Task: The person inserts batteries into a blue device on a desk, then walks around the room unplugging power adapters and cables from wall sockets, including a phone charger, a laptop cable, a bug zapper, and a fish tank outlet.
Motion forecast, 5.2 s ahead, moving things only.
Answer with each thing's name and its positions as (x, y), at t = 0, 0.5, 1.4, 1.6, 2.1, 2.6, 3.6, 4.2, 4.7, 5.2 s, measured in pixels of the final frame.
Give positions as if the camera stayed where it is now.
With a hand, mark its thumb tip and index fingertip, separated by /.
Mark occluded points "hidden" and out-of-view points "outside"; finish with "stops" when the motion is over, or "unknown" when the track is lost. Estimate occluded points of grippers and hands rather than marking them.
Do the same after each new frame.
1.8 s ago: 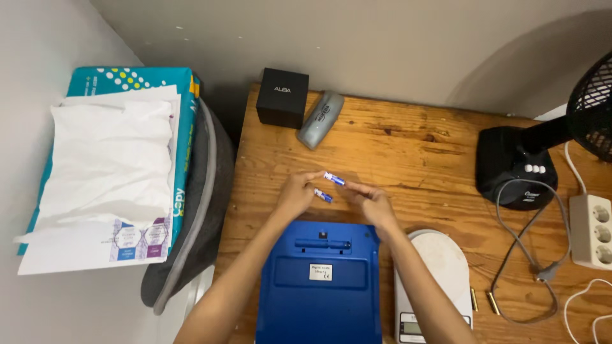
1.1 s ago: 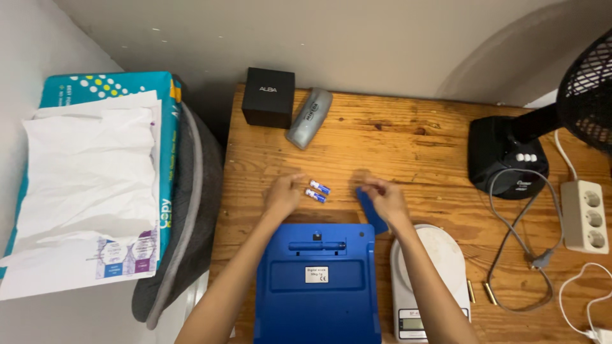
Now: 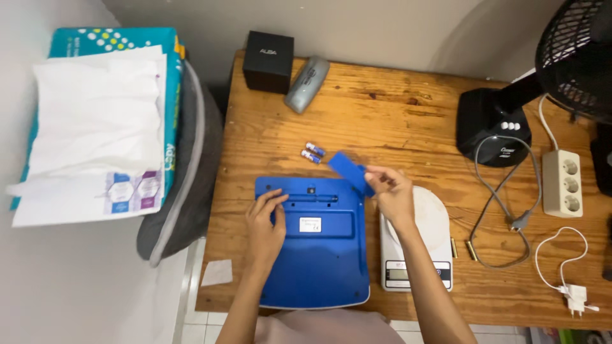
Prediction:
blue battery cover: (352, 174) (312, 193) (313, 196) (308, 198) (308, 197) (308, 197) (308, 197) hidden hidden hidden
white digital scale with blue base: (312, 242) (312, 242) (312, 242) (312, 242) (312, 242) (311, 237) (300, 241) (246, 236) (226, 229) (283, 213)
left hand: (280, 207)/(285, 198) (278, 207)/(281, 195) (296, 204)/(297, 190) (297, 204)/(297, 190) (297, 205)/(296, 190) (318, 245)/(319, 227) (364, 214)/(355, 187) (319, 216)/(275, 157) (260, 208)/(227, 151) (270, 210)/(225, 162)
right hand: (367, 177)/(368, 170) (324, 185)/(321, 179) (325, 209)/(330, 190) (310, 208)/(315, 186) (318, 211)/(325, 185) (353, 221)/(366, 205) (362, 198)/(360, 202) (355, 207)/(315, 171) (305, 185)/(295, 168) (337, 198)/(330, 190)

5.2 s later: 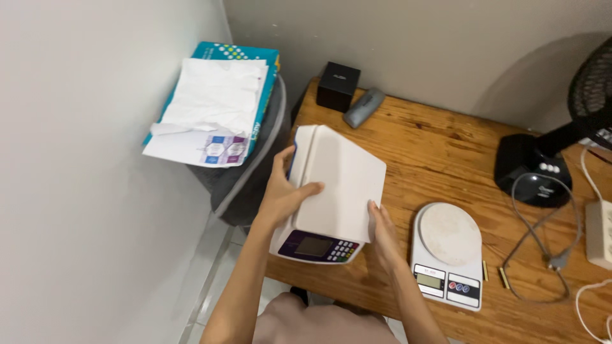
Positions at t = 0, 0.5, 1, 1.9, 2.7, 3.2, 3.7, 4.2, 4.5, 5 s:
white digital scale with blue base: (330, 196) (348, 227) (349, 231) (340, 227) hidden hidden hidden hidden hidden hidden
left hand: (322, 186)/(292, 146) (320, 208)/(308, 186) (325, 212)/(315, 189) (316, 221)/(310, 194) outside outside outside unknown
right hand: (375, 201)/(368, 200) (381, 232)/(398, 228) (380, 238)/(400, 232) (404, 269)/(423, 257) outside outside outside unknown

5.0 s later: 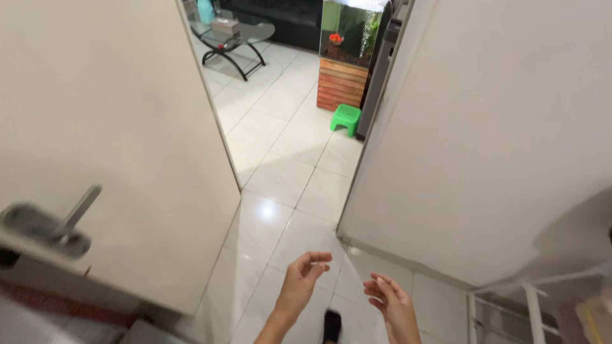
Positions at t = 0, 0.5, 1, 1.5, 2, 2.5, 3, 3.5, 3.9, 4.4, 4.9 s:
left hand: (321, 266)/(329, 259) (295, 202)/(297, 198) (267, 142)/(270, 140) (256, 83)/(259, 82) (222, 78)/(222, 78) (166, 66)/(165, 67) (117, 97)/(114, 99) (77, 124)/(74, 129) outside outside outside
right hand: (382, 281)/(372, 276) (334, 165)/(326, 167) (302, 113)/(295, 117) (293, 84)/(289, 88) (237, 58)/(234, 64) (184, 56)/(182, 62) (118, 75)/(118, 82) (36, 97)/(40, 105) outside outside outside

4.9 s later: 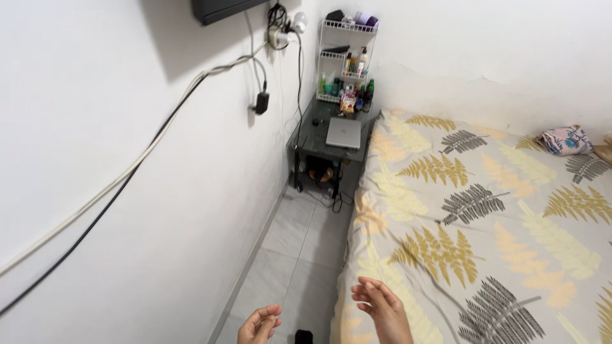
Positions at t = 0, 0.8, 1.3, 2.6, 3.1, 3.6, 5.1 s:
white charger adapter: (285, 38) (285, 38) (285, 38) (273, 42) (270, 42) (296, 45) (287, 133)
white charging cable: hidden (295, 89) (295, 89) hidden hidden hidden (291, 142)
left hand: (271, 315)/(277, 308) (301, 143)/(303, 142) (280, 82)/(277, 75) (254, 59)/(248, 44) (249, 57)/(242, 44) (254, 60)/(245, 46) (285, 142)/(284, 150)
right hand: (371, 284)/(361, 279) (350, 151)/(342, 154) (321, 78)/(314, 81) (263, 55)/(266, 44) (259, 55)/(261, 44) (286, 63)/(289, 55) (306, 139)/(304, 143)

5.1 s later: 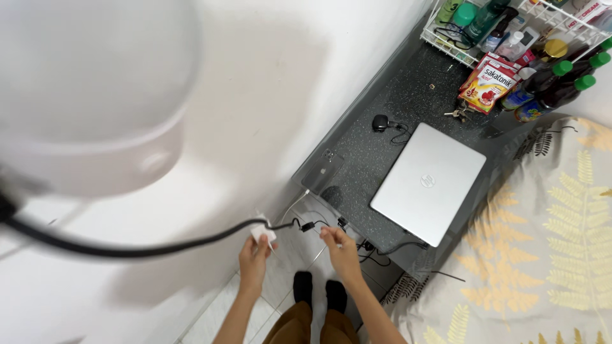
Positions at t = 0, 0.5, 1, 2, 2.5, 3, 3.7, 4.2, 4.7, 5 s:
white charger adapter: (262, 233) (306, 180) (332, 176) (356, 170) stops
white charging cable: (293, 205) (309, 207) (323, 208) (326, 208) (326, 208) (327, 208) (328, 222) stops
dark gray iPhone: (322, 172) (322, 172) (322, 172) (334, 170) (347, 158) (347, 152) (360, 138) (346, 164) (336, 168) (336, 165)
left hand: (265, 226)/(268, 224) (314, 177)/(308, 179) (335, 186)/(332, 172) (345, 179)/(319, 158) (342, 161)/(337, 165) (342, 156)/(339, 157) (353, 146)/(352, 145) (340, 168)/(339, 164) (328, 173)/(325, 166) (335, 189)/(318, 163)
right hand: (320, 226)/(317, 222) (328, 183)/(327, 179) (330, 172)/(330, 172) (340, 179)/(346, 172) (353, 172)/(349, 173) (343, 173)/(336, 180) (360, 203)/(352, 204) (372, 189)/(378, 184) (371, 180)/(377, 172) (366, 180)/(372, 172)

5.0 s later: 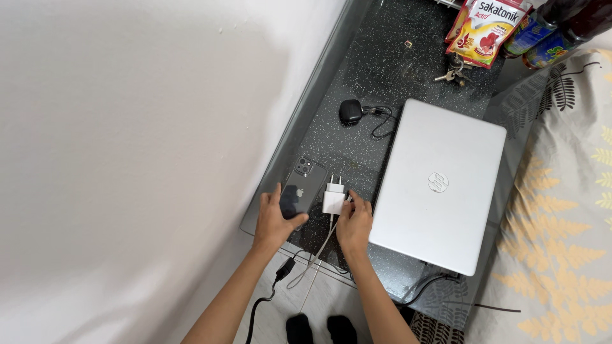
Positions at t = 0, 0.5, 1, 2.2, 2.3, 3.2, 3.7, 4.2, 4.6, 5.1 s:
black earbud case: (350, 112) (350, 112) (350, 112) (350, 112) (350, 112) (342, 108) (328, 121) (338, 116) (341, 108) (341, 108)
short black cable: (382, 119) (382, 119) (382, 119) (382, 119) (382, 119) (383, 127) (369, 133) (358, 135) (364, 130) (364, 130)
left hand: (308, 218)/(276, 185) (304, 227)/(275, 189) (300, 232)/(271, 197) (352, 161)/(339, 144) (349, 143)/(333, 117) (343, 140)/(345, 108) (335, 149)/(320, 122) (342, 147)/(330, 113) (341, 146)/(320, 117) (377, 153)/(361, 131)
right hand: (348, 197)/(352, 183) (338, 209)/(351, 192) (330, 220)/(347, 196) (386, 147)/(384, 140) (382, 131)/(380, 121) (383, 123)/(380, 134) (374, 134)/(363, 137) (367, 124)/(369, 116) (372, 139)/(372, 129) (429, 151)/(408, 140)

